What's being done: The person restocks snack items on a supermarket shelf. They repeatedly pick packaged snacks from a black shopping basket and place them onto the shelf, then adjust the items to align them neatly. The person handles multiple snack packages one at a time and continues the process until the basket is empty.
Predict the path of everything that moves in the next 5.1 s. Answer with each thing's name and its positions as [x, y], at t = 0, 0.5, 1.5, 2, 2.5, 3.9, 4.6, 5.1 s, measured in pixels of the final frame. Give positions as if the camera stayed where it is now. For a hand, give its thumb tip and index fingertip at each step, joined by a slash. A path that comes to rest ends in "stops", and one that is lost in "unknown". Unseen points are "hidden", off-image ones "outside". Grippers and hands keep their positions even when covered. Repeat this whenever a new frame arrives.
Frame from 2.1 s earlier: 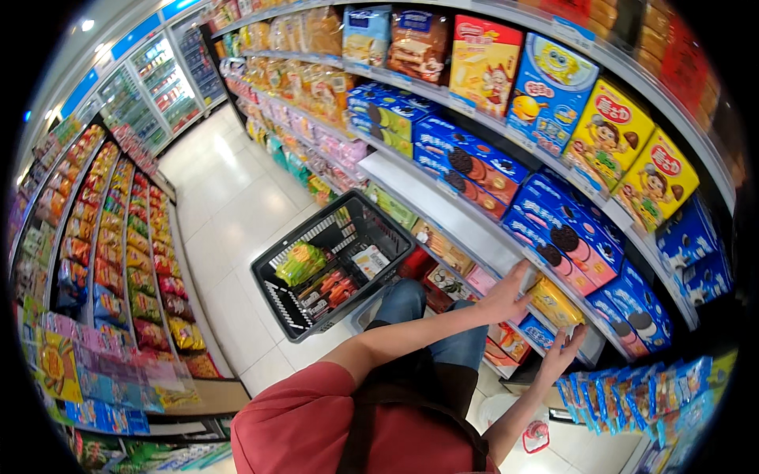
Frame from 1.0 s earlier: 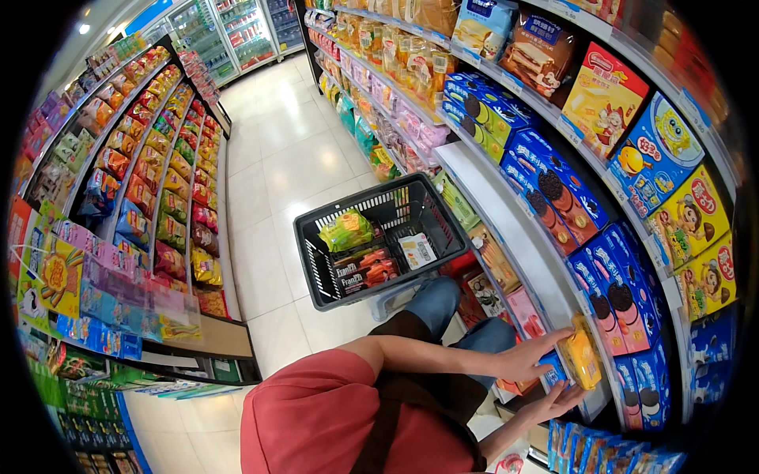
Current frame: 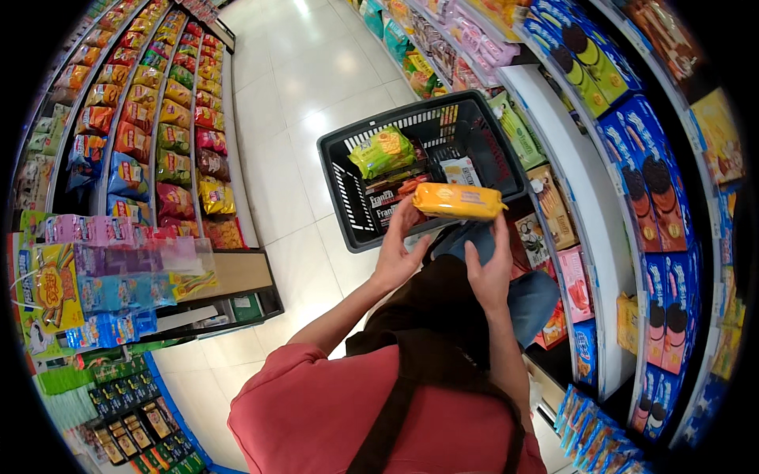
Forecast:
yellow cracker pack: [458, 200] [403, 206] [413, 203] stops
yellow cracker pack: [627, 324] [627, 324] [627, 324] [627, 324] hidden [521, 265] [398, 203] [398, 203]
left hand: [429, 238]/[411, 195] [389, 222]/[379, 203] [460, 248]/[469, 224] [588, 303]/[607, 281] [614, 307]/[614, 295] [493, 267]/[498, 233] [382, 220]/[367, 200] [371, 214]/[350, 194]
right hand: [470, 244]/[499, 212] [419, 216]/[432, 191] [497, 292]/[506, 275] [598, 361]/[613, 356] [612, 334]/[619, 332] [519, 295]/[542, 279] [414, 223]/[430, 194] [405, 223]/[413, 193]

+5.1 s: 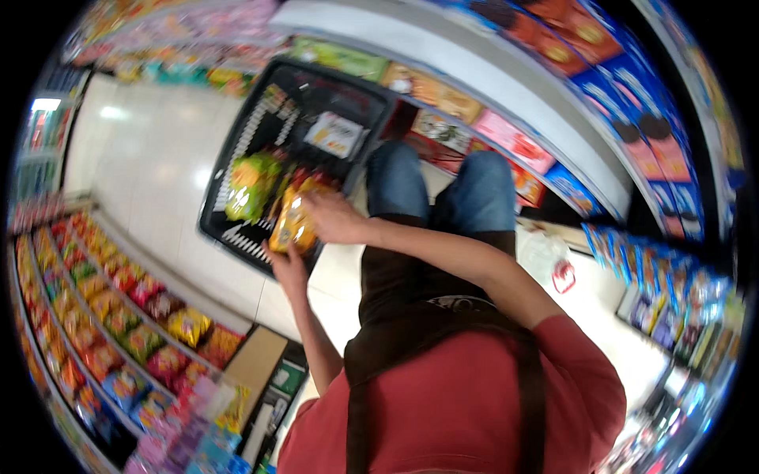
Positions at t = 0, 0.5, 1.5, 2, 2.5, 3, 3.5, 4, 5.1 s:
white snack pack: [334, 134] [334, 134] [331, 143] [317, 159] [295, 129] [361, 131] [597, 188] [616, 188] [622, 193]
left hand: [289, 241]/[261, 241] [278, 233]/[245, 225] [322, 147]/[315, 133] [316, 142]/[311, 139] [303, 123]/[299, 111] [358, 146]/[362, 112] [583, 189]/[609, 172] [606, 189]/[618, 170] [621, 194]/[627, 177]
right hand: [318, 226]/[301, 196] [315, 219]/[294, 188] [326, 150]/[331, 138] [322, 150]/[326, 146] [308, 138]/[305, 112] [390, 154]/[389, 112] [614, 214]/[627, 193] [627, 216]/[637, 198] [631, 217]/[640, 199]

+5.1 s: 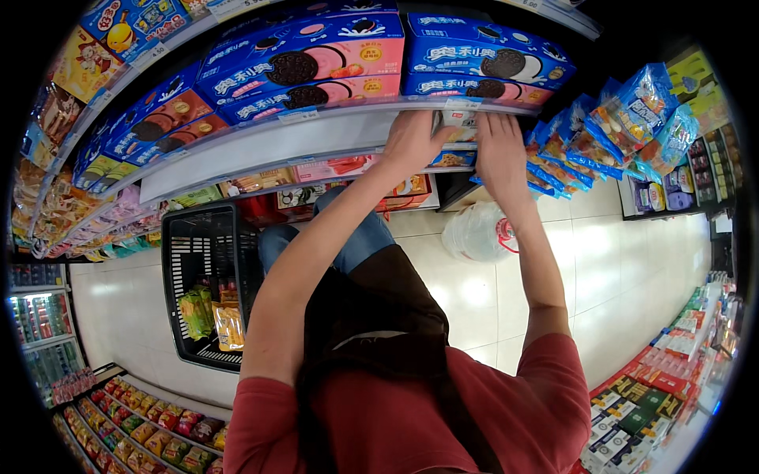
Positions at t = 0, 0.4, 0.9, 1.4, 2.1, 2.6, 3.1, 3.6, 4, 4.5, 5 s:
blue cookie pack: [453, 159] [453, 159] [417, 162] [421, 162] [432, 171] [404, 198] [316, 239] [202, 272] [196, 251] [231, 242] [231, 241]
left hand: [450, 127]/[444, 105] [411, 195]/[417, 179] [399, 176]/[410, 149] [404, 169]/[415, 151] [414, 179]/[423, 163] [373, 204]/[385, 186] [299, 252]/[305, 226] [205, 282]/[205, 259] [195, 254]/[198, 239] [226, 248]/[232, 240] [234, 249]/[233, 241]
right hand: [484, 137]/[476, 110] [440, 186]/[437, 164] [432, 170]/[431, 151] [435, 166]/[432, 151] [444, 177]/[446, 168] [410, 208]/[405, 189] [341, 243]/[329, 228] [226, 266]/[217, 254] [217, 240]/[208, 237] [242, 248]/[245, 243] [224, 266]/[217, 260]

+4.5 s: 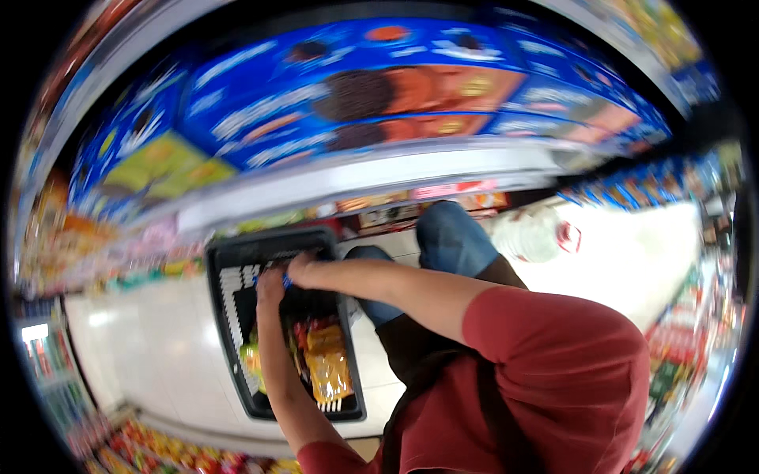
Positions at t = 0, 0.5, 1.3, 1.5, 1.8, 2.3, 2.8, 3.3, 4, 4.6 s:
blue cookie pack: [285, 278] [293, 278] [296, 298] stops
blue cookie pack: hidden hidden hidden hidden hidden hidden [516, 166] [508, 176] [465, 235] [257, 295]
left hand: [277, 285]/[281, 275] [281, 285]/[277, 276] [313, 284]/[312, 267] [411, 254]/[418, 238] [503, 223]/[513, 207] [491, 164]/[489, 150] [503, 162]/[500, 150] [513, 178]/[511, 168] [467, 230]/[465, 217] [250, 296]/[250, 279]
right hand: [295, 283]/[295, 276] [304, 311]/[292, 306] [506, 203]/[499, 187] [523, 188]/[517, 170] [526, 178]/[525, 157] [512, 159]/[507, 145] [525, 167]/[520, 149] [533, 179]/[529, 167] [500, 227]/[490, 210] [291, 288]/[268, 275]

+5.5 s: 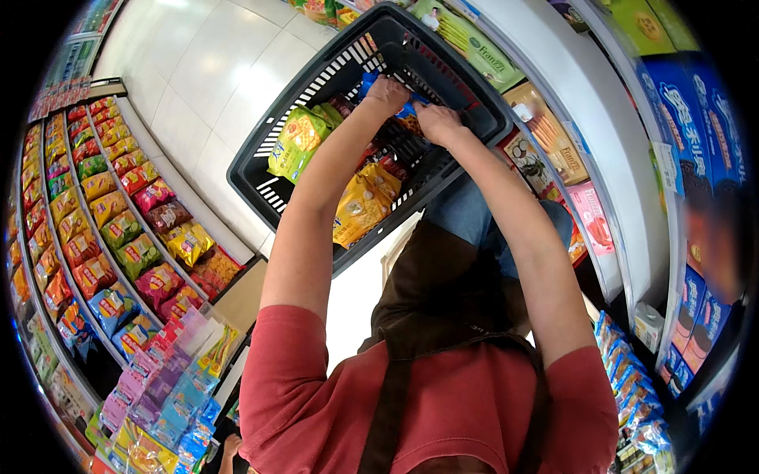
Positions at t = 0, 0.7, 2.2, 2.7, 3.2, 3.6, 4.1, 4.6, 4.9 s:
blue cookie pack: [401, 103] [429, 114] [404, 105] stops
blue cookie pack: hidden hidden hidden hidden [600, 275] [602, 271] [586, 274] [526, 247] [430, 130]
left hand: [396, 102]/[403, 94] [422, 112]/[432, 91] [612, 247]/[617, 238] [607, 245]/[613, 237] [603, 264]/[611, 258] [597, 262]/[607, 261] [576, 256]/[597, 261] [489, 214]/[522, 209] [390, 102]/[415, 93]
right hand: [430, 121]/[420, 106] [477, 196]/[476, 172] [608, 256]/[620, 253] [607, 273]/[616, 266] [603, 275]/[613, 269] [603, 275]/[615, 267] [587, 286]/[595, 282] [531, 272]/[552, 253] [455, 172]/[461, 135]

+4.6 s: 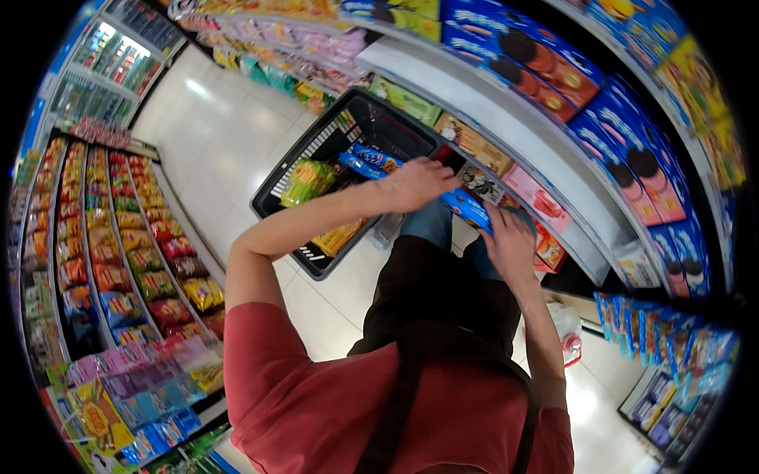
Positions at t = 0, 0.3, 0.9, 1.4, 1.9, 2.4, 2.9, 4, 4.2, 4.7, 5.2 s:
yellow cracker pack: [338, 236] [338, 236] [338, 236] [338, 236] [338, 236] [339, 223] [337, 222] [572, 194] [592, 202] [590, 209] hidden
blue cookie pack: [467, 207] [383, 149] [373, 153] [380, 158] [383, 152] stops
left hand: [433, 192]/[455, 182] [358, 139]/[372, 131] [352, 148]/[361, 141] [365, 157]/[375, 148] [338, 179]/[340, 161] [312, 237]/[295, 227] [321, 238]/[311, 229] [537, 189]/[534, 161] [568, 187]/[566, 166] [585, 181]/[587, 176] [595, 187]/[594, 182]
right hand: [484, 231]/[489, 204] [405, 174]/[401, 146] [396, 162]/[385, 146] [401, 169]/[394, 159] [376, 194]/[368, 189] [361, 214]/[352, 196] [348, 223]/[342, 188] [570, 221]/[597, 208] [594, 223]/[616, 214] [607, 213]/[617, 206] [614, 210]/[620, 208]

